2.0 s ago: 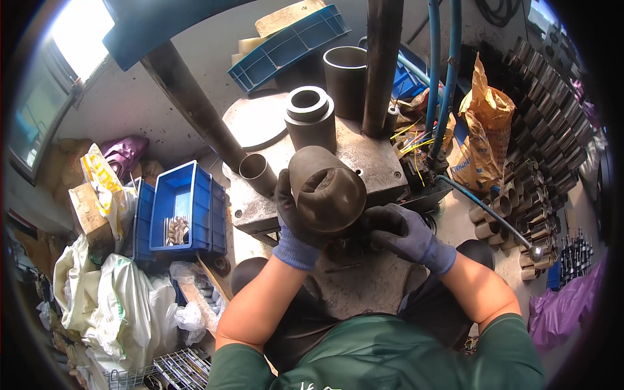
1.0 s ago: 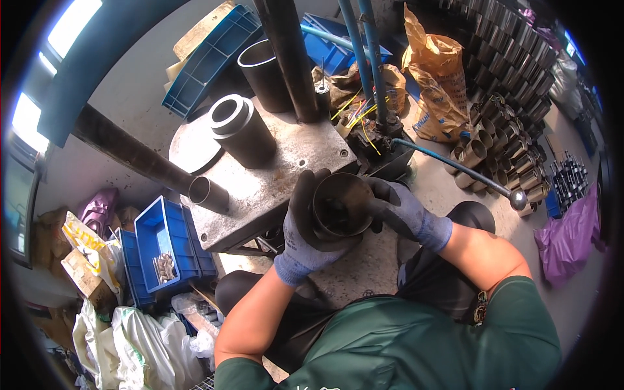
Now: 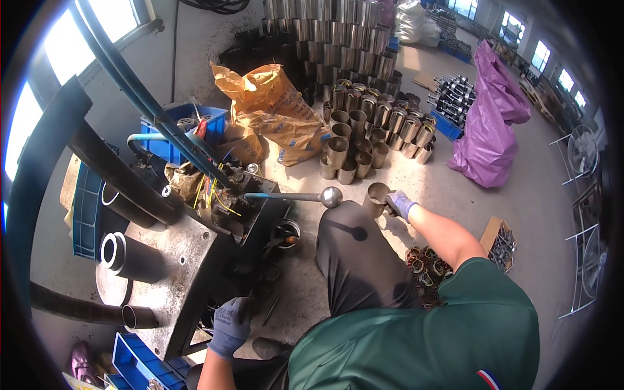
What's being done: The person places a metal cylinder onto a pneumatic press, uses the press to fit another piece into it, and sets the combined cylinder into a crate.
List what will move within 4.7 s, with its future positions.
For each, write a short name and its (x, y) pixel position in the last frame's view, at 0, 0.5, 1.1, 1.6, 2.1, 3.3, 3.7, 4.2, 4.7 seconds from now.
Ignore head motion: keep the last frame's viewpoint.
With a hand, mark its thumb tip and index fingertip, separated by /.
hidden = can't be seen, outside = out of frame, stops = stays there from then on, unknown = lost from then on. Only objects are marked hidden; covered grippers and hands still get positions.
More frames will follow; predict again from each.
empty thin steel cylinder shell: (377, 199) (396, 163) (379, 151) hidden hidden hidden hidden hidden hidden
wide thick-walled steel sleeve: (138, 260) (138, 260) (138, 260) (138, 260) (138, 260) (161, 249) (176, 233) (157, 255) (141, 263)
narrow thick-walled steel sleeve: (111, 251) (111, 251) (111, 251) (111, 251) (111, 251) hidden hidden hidden (208, 232)
wound motor stator with wires: hidden hidden hidden hidden hidden (121, 302) (125, 300) (126, 316) (128, 336)
left hand: (248, 310)/(252, 303) (266, 309)/(259, 307) (266, 329)/(255, 320) (267, 317)/(255, 305) (207, 294)/(193, 279) (143, 269)/(132, 270) (153, 280)/(148, 278) (150, 302)/(146, 304) (172, 237)/(156, 227)
right hand: (382, 199)/(382, 200) (385, 165)/(388, 170) (366, 142)/(368, 146) (340, 177)/(342, 178) (257, 257)/(238, 244) (189, 214)/(181, 187) (187, 211)/(177, 192) (161, 224)/(156, 223) (213, 210)/(207, 209)

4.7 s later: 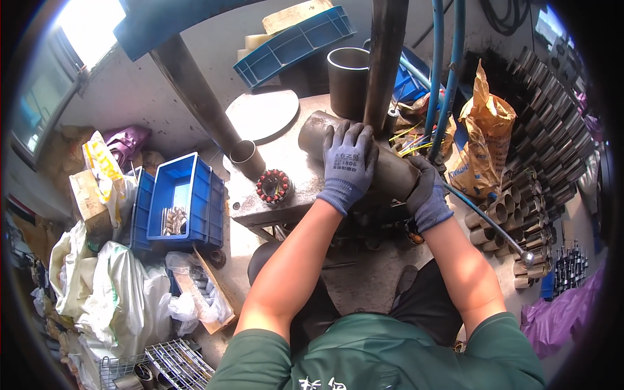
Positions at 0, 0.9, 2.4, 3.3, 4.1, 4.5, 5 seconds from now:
wide thick-walled steel sleeve: (320, 136) (289, 122) (297, 123) stops
narrow thick-walled steel sleeve: (392, 174) (368, 138) stops
wound motor stator with wires: (274, 187) (274, 187) (386, 230) (497, 271) (462, 351) (468, 361) (462, 357)
left hand: (371, 148)/(365, 127) (283, 122)/(267, 111) (309, 198)/(301, 176) (363, 233)/(378, 222) (317, 240)/(322, 233) (299, 240)/(307, 233) (302, 240)/(306, 235)
right hand: (409, 162)/(402, 157) (385, 149)/(375, 120) (388, 231)/(388, 221) (488, 273)/(492, 272) (461, 354)/(460, 359) (469, 362)/(469, 369) (457, 360)/(463, 359)

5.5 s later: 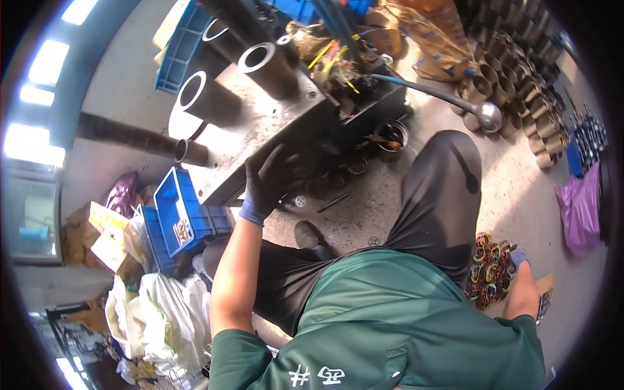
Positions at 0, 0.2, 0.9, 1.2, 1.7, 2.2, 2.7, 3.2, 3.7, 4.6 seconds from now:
steel motor cylinder with wires inside: hidden hidden hidden hidden hidden hidden hidden outside outside (282, 130)
left hand: (247, 158)/(286, 147) (218, 165)/(260, 137) (327, 174)/(322, 159) (320, 154)/(327, 165) (315, 145)/(312, 158) (241, 171)/(246, 170) (197, 344)/(199, 341) outside outside (256, 150)/(255, 130)
right hand: (510, 249)/(511, 247) (512, 192)/(511, 190) (349, 176)/(334, 166) (346, 180)/(344, 177) (331, 171)/(328, 165) (327, 163)/(315, 153) (326, 161)/(327, 154) (336, 140)/(322, 135) (328, 173)/(320, 173) (312, 92)/(287, 113)

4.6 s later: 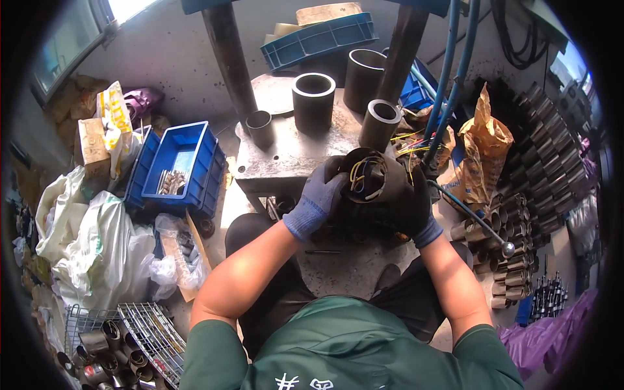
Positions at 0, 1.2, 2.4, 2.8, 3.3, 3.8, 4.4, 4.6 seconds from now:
steel motor cylinder with wires inside: (373, 178) (420, 182) (331, 69) (334, 70) (349, 72) (334, 69) (328, 67) (328, 67)
blue press lever with ball knob: (473, 213) (473, 213) (473, 213) (473, 213) hidden hidden (474, 214) (476, 200)
left hand: (345, 177)/(352, 161) (375, 197)/(379, 190) (383, 247)/(386, 233) (382, 251)/(386, 235) (379, 255)/(383, 239) (376, 247)/(380, 230) (362, 250)/(376, 223) (365, 231)/(374, 198)
right hand: (413, 170)/(383, 169) (454, 170)/(436, 159) (304, 52)/(325, 32) (295, 42)/(313, 41) (325, 41)/(334, 43) (311, 25)/(321, 21) (518, 246)/(520, 230) (522, 207)/(523, 194)

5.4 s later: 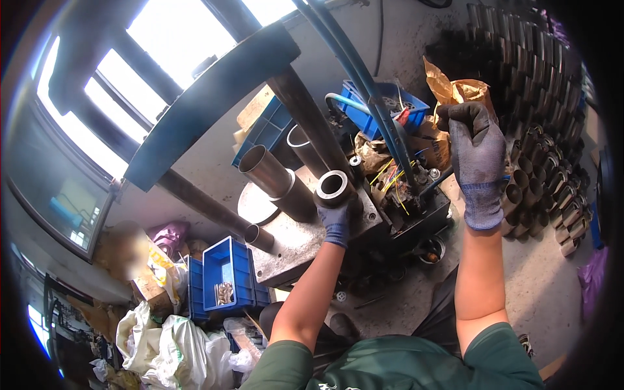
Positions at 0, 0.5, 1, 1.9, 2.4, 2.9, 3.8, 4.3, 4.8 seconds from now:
narrow thick-walled steel sleeve: (333, 193) (263, 193) (235, 141) (240, 147) (240, 147) (240, 147) (250, 145) stops
small steel tube: (259, 238) (259, 238) (259, 238) (255, 236) (252, 236) (198, 139) (219, 120) (222, 125) (223, 133)
blue press lever with ball knob: (442, 177) (436, 191) (435, 193) (433, 197) (434, 174) (416, 163) (454, 235) stops
left hand: (353, 195)/(323, 186) (266, 196)/(245, 181) (229, 127)/(217, 130) (250, 193)/(224, 199) (265, 230)/(248, 233) (222, 131)/(197, 128) (240, 117)/(221, 127) (245, 121)/(222, 129) (245, 129)/(224, 136)
right hand: (453, 118)/(447, 107) (445, 129)/(442, 124) (439, 139)/(440, 129) (434, 150)/(438, 133) (408, 118)/(408, 81) (422, 176)/(432, 153) (453, 306)/(470, 301) (463, 300)/(478, 298) (463, 298)/(474, 290)

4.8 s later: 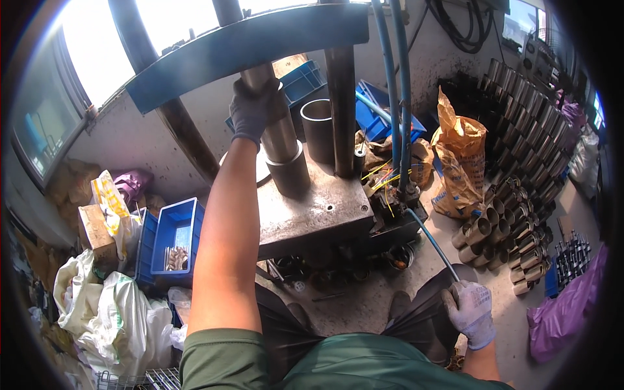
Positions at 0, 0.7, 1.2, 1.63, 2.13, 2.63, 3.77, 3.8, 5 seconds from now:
small steel tube: (257, 76) (259, 91) (262, 100) (266, 108) (269, 112) (263, 119) (261, 119) (259, 119) hidden
blue press lever with ball knob: (435, 246) (432, 238) (435, 237) (431, 238) (437, 246) (439, 222) (431, 231) (431, 231) (439, 238)
left hand: (277, 81)/(247, 82) (284, 88)/(254, 90) (289, 94)/(257, 92) (288, 99)/(258, 99) (288, 104)/(258, 103) (286, 105)/(258, 97) (287, 106)/(262, 98) (286, 105)/(262, 98) (287, 107)/(271, 108)
right hand: (445, 298)/(456, 293) (459, 303)/(468, 278) (459, 305)/(467, 286) (444, 299)/(459, 298) (443, 301)/(458, 300) (460, 235)/(466, 216) (461, 299)/(453, 277) (462, 300)/(454, 276) (455, 298)/(454, 276)

